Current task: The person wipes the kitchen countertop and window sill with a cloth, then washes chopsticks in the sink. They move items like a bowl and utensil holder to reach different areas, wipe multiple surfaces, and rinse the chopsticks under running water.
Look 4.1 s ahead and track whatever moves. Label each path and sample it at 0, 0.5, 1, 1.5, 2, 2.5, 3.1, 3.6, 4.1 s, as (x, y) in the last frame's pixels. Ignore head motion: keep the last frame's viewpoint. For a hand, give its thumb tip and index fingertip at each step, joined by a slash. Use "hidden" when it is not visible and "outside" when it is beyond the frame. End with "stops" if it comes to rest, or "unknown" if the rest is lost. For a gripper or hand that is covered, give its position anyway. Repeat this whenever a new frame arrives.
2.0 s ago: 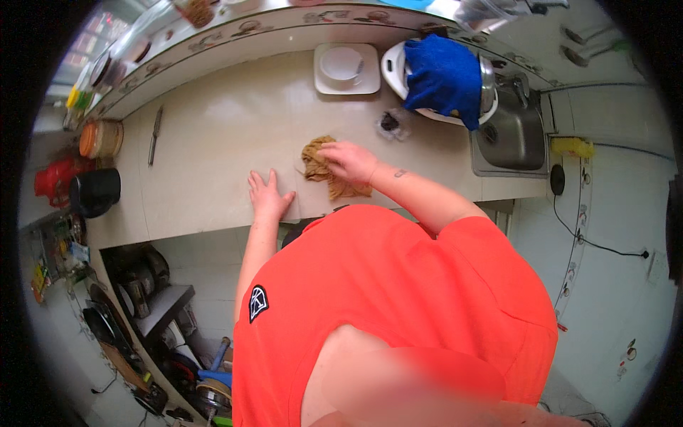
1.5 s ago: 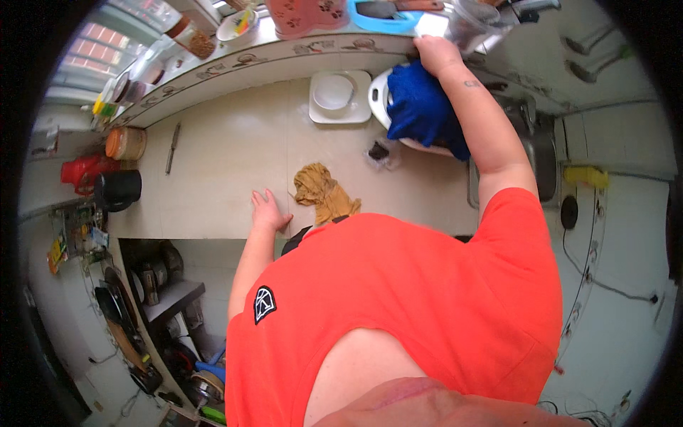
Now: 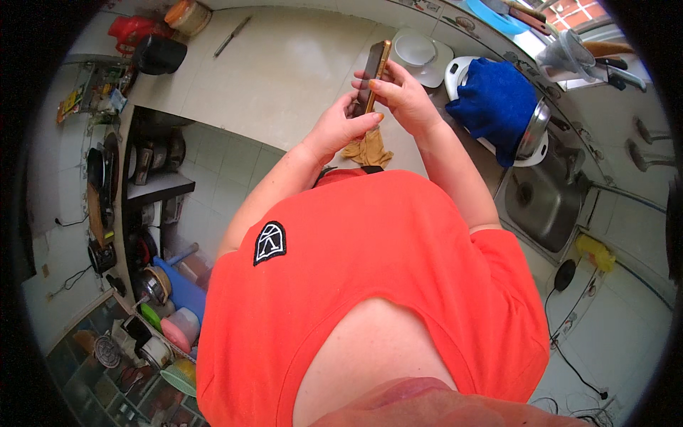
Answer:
tan cleaning cloth: (368, 149) (368, 149) (368, 149) (368, 149) (368, 149) (368, 149) (368, 149) (381, 141) (420, 179)
smartphone: (372, 78) (381, 84) (386, 85) (387, 86) (368, 87) (409, 55) (416, 50) (409, 55) (409, 55)
left hand: (379, 116)/(373, 101) (394, 127)/(365, 87) (395, 129)/(364, 87) (396, 129)/(369, 89) (378, 119)/(355, 99) (369, 126)/(355, 98) (351, 133)/(346, 117) (348, 143)/(343, 129) (359, 151)/(355, 136)
right hand: (374, 84)/(371, 60) (404, 84)/(370, 64) unknown

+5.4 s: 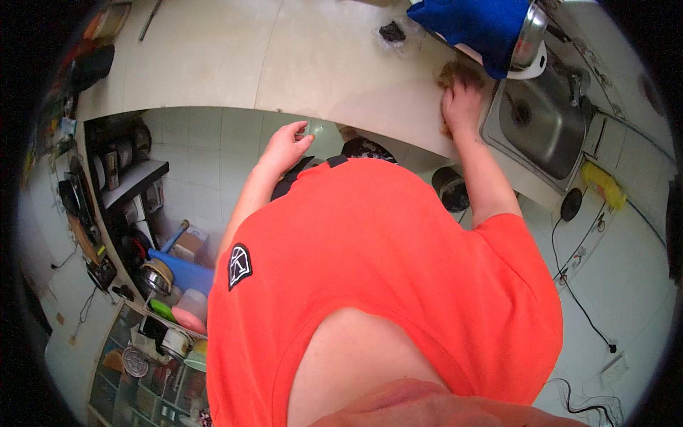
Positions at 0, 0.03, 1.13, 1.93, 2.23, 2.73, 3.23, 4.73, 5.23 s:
tan cleaning cloth: (457, 78) (452, 86) (419, 120) (504, 147) (546, 176) (545, 179) (547, 140) (523, 142) (523, 142)
left hand: (311, 137)/(304, 123) (312, 141)/(305, 126) (356, 199)/(345, 189) (378, 176)/(368, 162) (377, 176)/(367, 162) (393, 165)/(383, 149) (394, 163)/(383, 147) (499, 141)/(491, 127) (499, 140)/(490, 126)
right hand: (450, 91)/(456, 75) (447, 100)/(451, 82) (422, 130)/(412, 123) (491, 155)/(490, 146) (538, 175)/(541, 167) (535, 176)/(543, 172) (565, 132)/(551, 114) (502, 108)/(500, 102) (510, 93)/(505, 82)

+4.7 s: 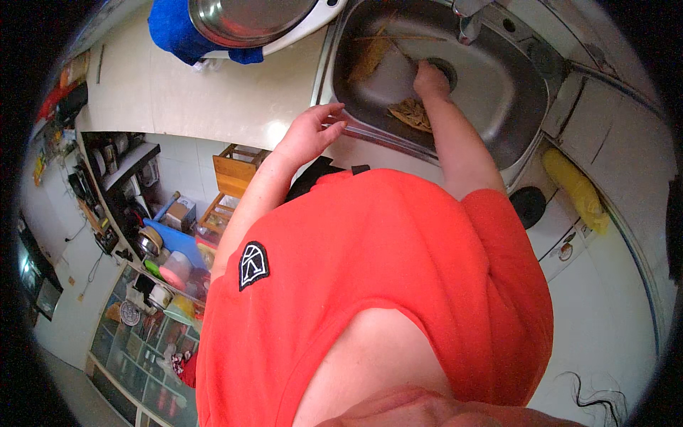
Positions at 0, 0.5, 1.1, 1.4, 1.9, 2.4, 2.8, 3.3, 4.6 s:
bunch of wooden chopsticks: (397, 47) (397, 47) (415, 75) (401, 87) (444, 80) (450, 78) (461, 82) (406, 112) (399, 67)
left hand: (342, 124)/(341, 107) (351, 121)/(349, 105) (348, 81)/(338, 55) (364, 90)/(367, 72) (375, 86)/(378, 89) (379, 107)/(384, 111) (366, 87)/(372, 91) (374, 98)/(387, 107) (364, 108)/(378, 111)
right hand: (418, 74)/(420, 67) (409, 54)/(399, 40) (439, 98)/(443, 93) (437, 98)/(438, 88) (452, 77)/(435, 68) (446, 70)/(429, 62) (460, 84)/(453, 63) (425, 97)/(421, 84) (414, 93)/(394, 91)

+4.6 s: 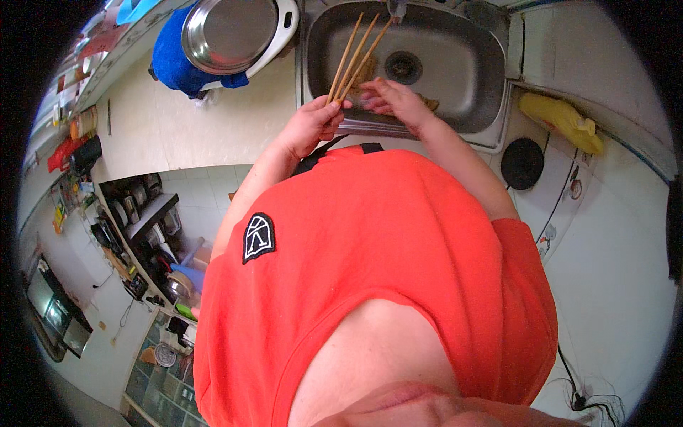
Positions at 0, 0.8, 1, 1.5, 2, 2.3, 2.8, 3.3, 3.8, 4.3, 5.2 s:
bunch of wooden chopsticks: (354, 59) (401, 53) (403, 51) (408, 41) (413, 49) (410, 48) (415, 25) (390, 3) (240, 5) outside (414, 28)
left hand: (338, 101)/(352, 103) (373, 91)/(385, 99) (378, 86)/(390, 94) (380, 88)/(383, 86) (374, 92)/(381, 92) (373, 90)/(381, 93) (383, 70)/(389, 81) (362, 58)/(363, 63) outside outside (362, 66)/(369, 83)
right hand: (377, 79)/(364, 85) (404, 72)/(392, 70) (422, 59)/(410, 55) (487, 75)/(474, 72) (581, 113)/(561, 99) (578, 110)/(566, 104) (460, 47)/(438, 36) outside/(355, 10) (287, 73)/(273, 31) (271, 68)/outside (390, 15)/(376, 27)

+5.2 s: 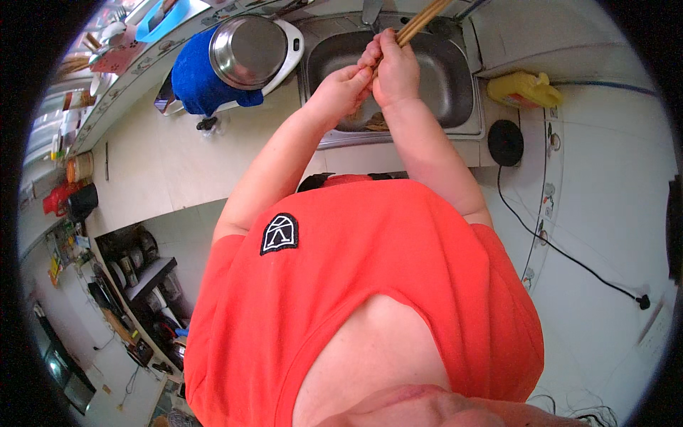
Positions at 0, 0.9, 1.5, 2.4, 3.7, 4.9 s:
tan cleaning cloth: (377, 122) (377, 122) (377, 122) (377, 122) (398, 32) (382, 33)
bunch of wooden chopsticks: (403, 36) (384, 56) (386, 56) (376, 61) (408, 27) (392, 29)
left hand: (369, 70)/(375, 85) (375, 77)/(382, 85) (373, 80)/(377, 95) (360, 88)/(361, 96) (396, 58)/(397, 65) (380, 67)/(377, 76)
right hand: (385, 29)/(376, 39) (397, 32)/(382, 22) (391, 21)/(380, 25) (410, 28)/(400, 30) (409, 15)/(408, 13) (378, 23)/(380, 25)

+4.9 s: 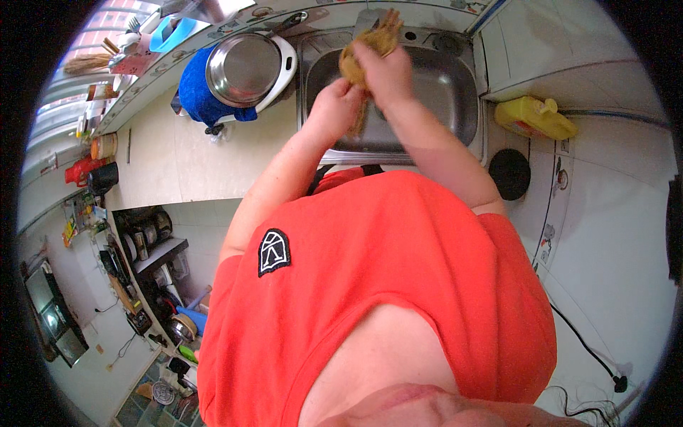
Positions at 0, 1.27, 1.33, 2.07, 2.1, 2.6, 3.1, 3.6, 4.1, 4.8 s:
tan cleaning cloth: (368, 51) (377, 41) (373, 45) (357, 77) (358, 77) (365, 67) (372, 54) (394, 82) (375, 55) (376, 58)
bunch of wooden chopsticks: (376, 48) (369, 58) (367, 57) (376, 45) (376, 44) (369, 88) (365, 85) (381, 55) (382, 54) (362, 79)
left hand: (362, 89)/(362, 98) (361, 91)/(356, 99) (355, 94)/(350, 102) (357, 97)/(362, 102) (357, 98)/(361, 100) (361, 102)/(371, 112) (356, 103)/(364, 114) (359, 91)/(368, 95) (363, 91)/(360, 97) (360, 104)/(354, 110)
right hand: (358, 43)/(363, 44) (386, 32)/(386, 23) (381, 39)/(380, 28) (364, 67)/(359, 53) (363, 68)/(360, 53) (380, 87)/(371, 78) (389, 65)/(378, 56) (412, 69)/(398, 59) (386, 35)/(384, 33) (387, 29)/(384, 33)

